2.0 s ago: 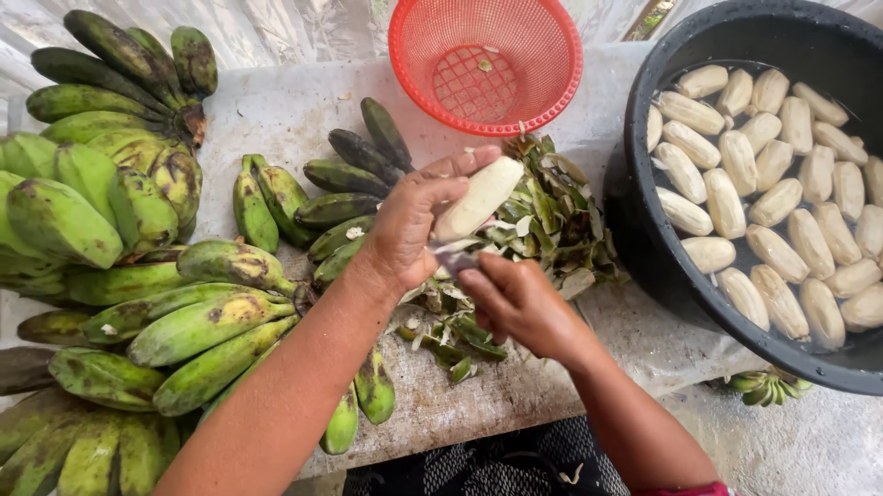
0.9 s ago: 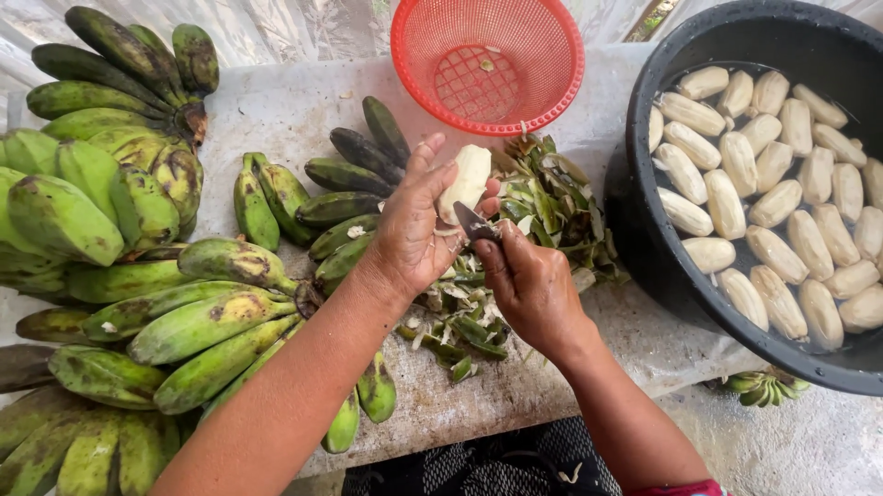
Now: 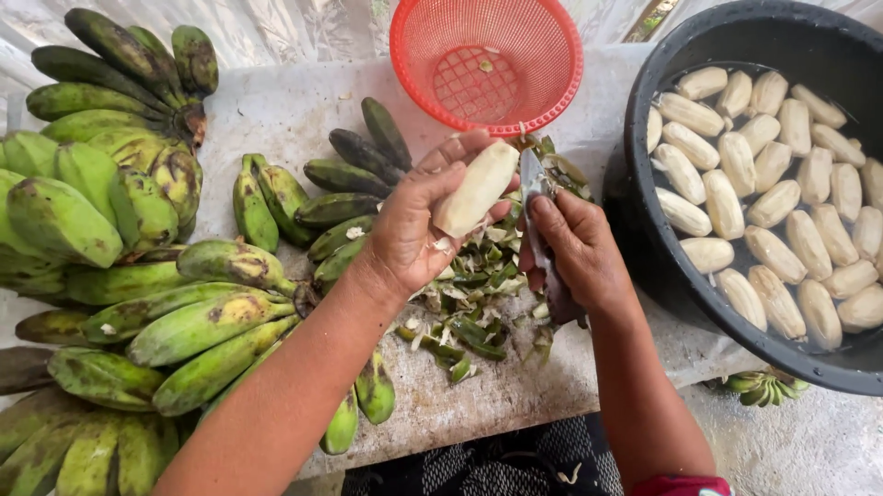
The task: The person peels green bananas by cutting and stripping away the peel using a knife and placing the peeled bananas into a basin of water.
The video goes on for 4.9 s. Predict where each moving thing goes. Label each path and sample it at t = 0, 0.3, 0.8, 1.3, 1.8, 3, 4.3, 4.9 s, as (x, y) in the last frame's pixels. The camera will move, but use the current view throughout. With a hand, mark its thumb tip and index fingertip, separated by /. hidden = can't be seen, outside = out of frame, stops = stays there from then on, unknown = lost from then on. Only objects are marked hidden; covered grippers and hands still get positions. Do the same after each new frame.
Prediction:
metal kitchen knife: (541, 234) (543, 230) (540, 222) (525, 255) (538, 274) hidden (567, 231) (587, 269)
peeled white banana: (477, 189) (477, 196) (478, 200) (481, 192) (521, 216) (674, 184) stops
single green banana: (385, 132) (385, 132) (385, 132) (385, 132) (385, 132) (374, 126) (498, 224) (511, 252)
small dark green banana bunch: (352, 207) (352, 207) (352, 207) (352, 207) (352, 207) (359, 211) (363, 215) (363, 221)
left hand: (461, 165)/(486, 139) (469, 180)/(490, 146) (469, 180)/(495, 151) (472, 179)/(479, 141) (534, 260)/(526, 162) (397, 245)/(359, 155) (393, 257)/(384, 194) (384, 258)/(391, 202)
right hand: (539, 201)/(527, 227) (538, 200)/(529, 229) (536, 195)/(527, 222) (519, 237)/(507, 258) (542, 234)/(533, 233) (364, 133)/(380, 101) (499, 248)/(535, 234) (518, 277)/(553, 263)

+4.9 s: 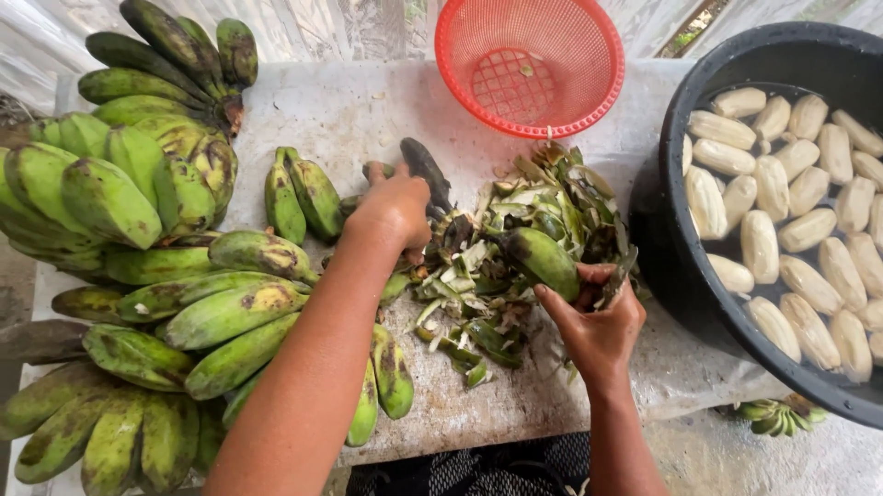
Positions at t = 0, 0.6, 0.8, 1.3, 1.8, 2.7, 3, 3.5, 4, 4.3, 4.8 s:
metal kitchen knife: (614, 282) (665, 314) (576, 311) (581, 286) (550, 253) (610, 256) (528, 239) (527, 228) (574, 241) (600, 248) (583, 279)
single green banana: (541, 260) (601, 265) (549, 245) (539, 204) (537, 211) (506, 163) (520, 185) (511, 190) (546, 199) (569, 205) (538, 194)
left hand: (409, 258)/(419, 203) (432, 244)/(417, 175) (527, 320)/(544, 247) (555, 244)/(545, 183) (527, 246)/(533, 191) (494, 128)/(501, 139) (513, 170)/(514, 163) (497, 179)/(515, 171) (540, 203)/(534, 183) (537, 183)/(558, 179) (508, 159)/(530, 159)
right hand: (543, 286)/(579, 274) (616, 292)/(642, 276) (567, 277)/(565, 270) (592, 301)/(570, 241) (548, 271)/(553, 227) (641, 217)/(578, 202) (524, 252)/(553, 191) (515, 243)/(549, 180) (561, 222)/(571, 177) (620, 201)/(592, 171) (579, 261)/(570, 203)

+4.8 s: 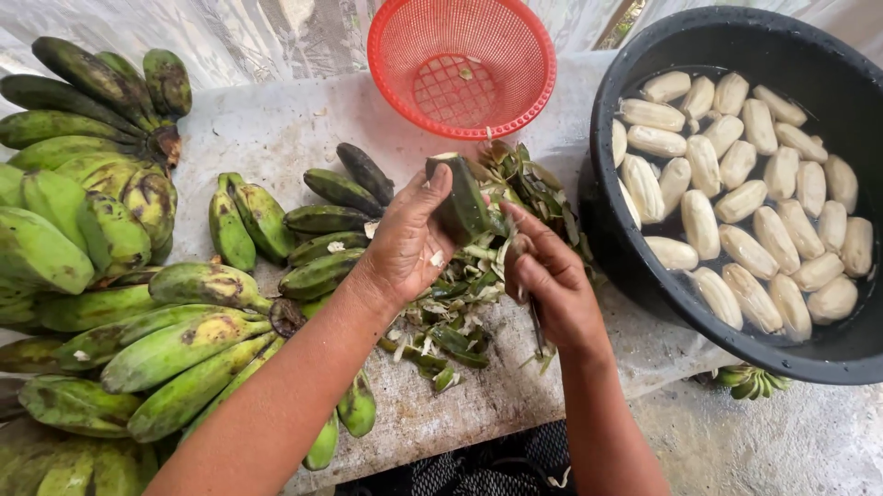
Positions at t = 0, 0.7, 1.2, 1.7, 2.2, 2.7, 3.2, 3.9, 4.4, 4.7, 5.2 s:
metal kitchen knife: (524, 276) (485, 259) (472, 265) (499, 272) (512, 270) (505, 268) (541, 257) (468, 253) (480, 286) (489, 280) (478, 278)
single green banana: (459, 198) (450, 199) (449, 205) (463, 202) (470, 189) (465, 201) (434, 178) (437, 188) (446, 197) (448, 195) (449, 189)
left hand: (436, 166)/(461, 164) (420, 166)/(456, 164) (434, 176)/(450, 174) (443, 173)/(456, 157) (487, 204)/(478, 165) (493, 221)/(473, 185) (391, 160)/(425, 134) (391, 154)/(443, 155) (417, 171)/(449, 158) (422, 171)/(449, 156) (451, 195)/(451, 157)
right hand: (516, 258)/(507, 202) (480, 279)/(476, 222) (476, 256)/(477, 225) (510, 248)/(497, 211) (533, 234)/(500, 191) (528, 230)/(495, 212) (563, 205)/(529, 174) (460, 276)/(474, 207) (486, 267)/(480, 233) (485, 268)/(487, 214) (482, 254)/(478, 217)

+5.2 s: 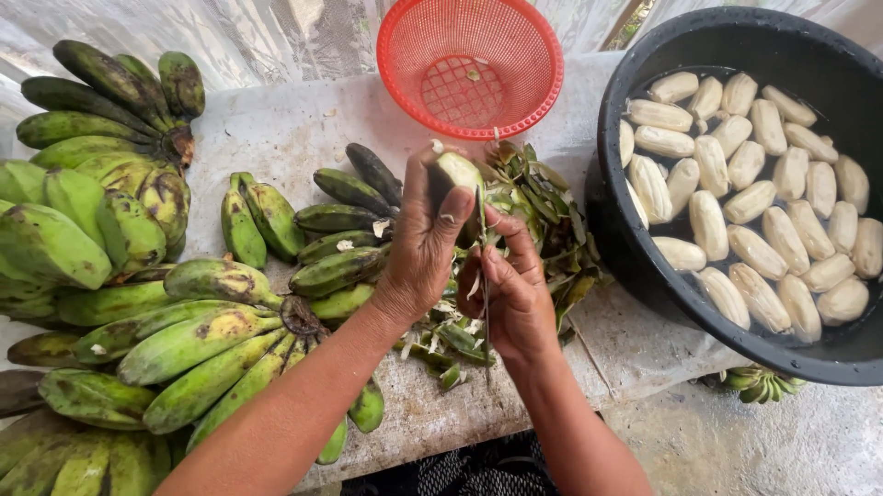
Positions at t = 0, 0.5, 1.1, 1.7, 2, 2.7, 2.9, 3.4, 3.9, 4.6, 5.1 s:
metal kitchen knife: (484, 276) (504, 268) (462, 263) (467, 254) (473, 257) (543, 261) (550, 249) (519, 261) (516, 269) (550, 259) (529, 233)
single green banana: (457, 187) (453, 190) (436, 189) (436, 193) (439, 196) (449, 194) (465, 197) (486, 191) (483, 199) (479, 191) (458, 177)
left hand: (459, 193)/(459, 156) (422, 162)/(457, 150) (392, 151)/(441, 158) (393, 159)/(439, 164) (402, 161)/(447, 154) (420, 168)/(456, 150) (470, 192)/(477, 151) (496, 226)/(498, 159) (503, 237)/(498, 164) (473, 201)/(483, 154) (441, 172)/(455, 137)
right hand: (489, 252)/(485, 215) (535, 221)/(502, 226) (448, 284)/(473, 203) (458, 275)/(468, 218) (473, 268)/(473, 225) (572, 215)/(541, 207) (554, 213)/(555, 172) (511, 249)/(516, 184) (527, 230)/(514, 198) (577, 213)/(530, 199) (515, 230)/(537, 180)

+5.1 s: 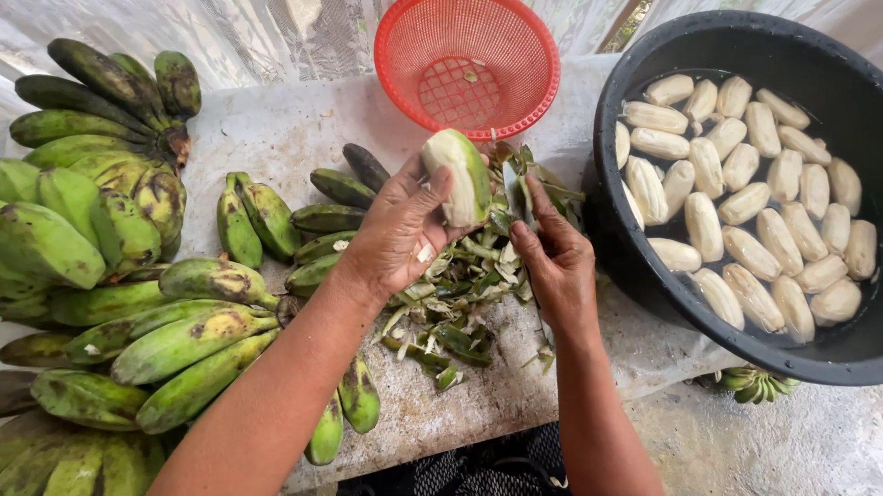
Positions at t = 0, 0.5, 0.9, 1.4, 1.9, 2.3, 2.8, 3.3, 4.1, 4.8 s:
metal kitchen knife: (528, 234) (490, 248) (499, 240) (504, 246) (537, 270) (553, 261) (517, 258) (530, 262) (525, 270) (515, 279)
single green banana: (458, 178) (456, 182) (463, 191) (469, 195) (485, 222) (490, 214) (486, 207) (489, 212) (481, 201) (479, 204)
left hand: (441, 172)/(455, 138) (440, 172)/(463, 156) (451, 184)/(466, 165) (452, 189)/(472, 161) (481, 214)/(500, 186) (488, 218)/(498, 180) (494, 225)/(496, 180) (500, 234)/(497, 188) (485, 216)/(483, 172) (497, 226)/(492, 177)
right hand: (514, 232)/(536, 182) (474, 266)/(494, 193) (493, 256)/(499, 210) (500, 263)/(512, 191) (539, 239)/(519, 200) (573, 220)/(521, 188) (511, 254)/(518, 192) (535, 230)/(520, 204) (531, 248)/(510, 202) (527, 227)/(503, 214)

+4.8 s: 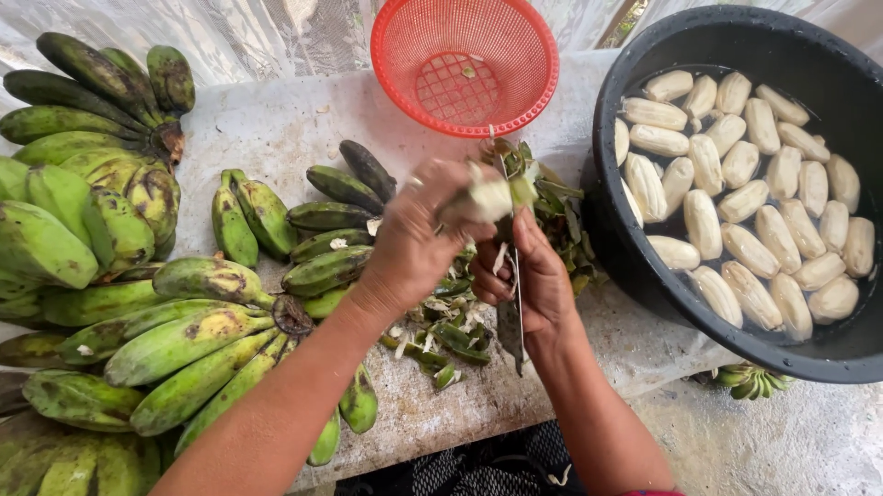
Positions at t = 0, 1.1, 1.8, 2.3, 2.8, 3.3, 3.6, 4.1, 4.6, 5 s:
metal kitchen knife: (513, 276) (496, 268) (506, 263) (525, 261) (486, 245) (495, 260) (508, 272) (506, 258) (509, 267) (544, 243)
single green banana: (476, 200) (446, 169) (459, 177) (459, 175) (452, 171) (448, 169) (462, 177) (460, 187) (462, 185) (465, 180)
left hand: (495, 223)/(489, 173) (441, 176)/(438, 137) (461, 199)/(451, 145) (437, 175)/(458, 144) (424, 166)/(445, 149) (423, 172)/(442, 134) (432, 178)/(460, 141) (462, 196)/(472, 154) (465, 195)/(471, 152) (475, 201)/(478, 137)
right hand: (525, 223)/(501, 210) (492, 242)/(488, 186) (519, 227)/(501, 196) (538, 220)/(495, 216) (474, 255)/(496, 187) (492, 244)/(493, 194) (510, 265)/(501, 216) (499, 257)/(494, 196) (535, 234)/(502, 195) (549, 205)/(539, 171)

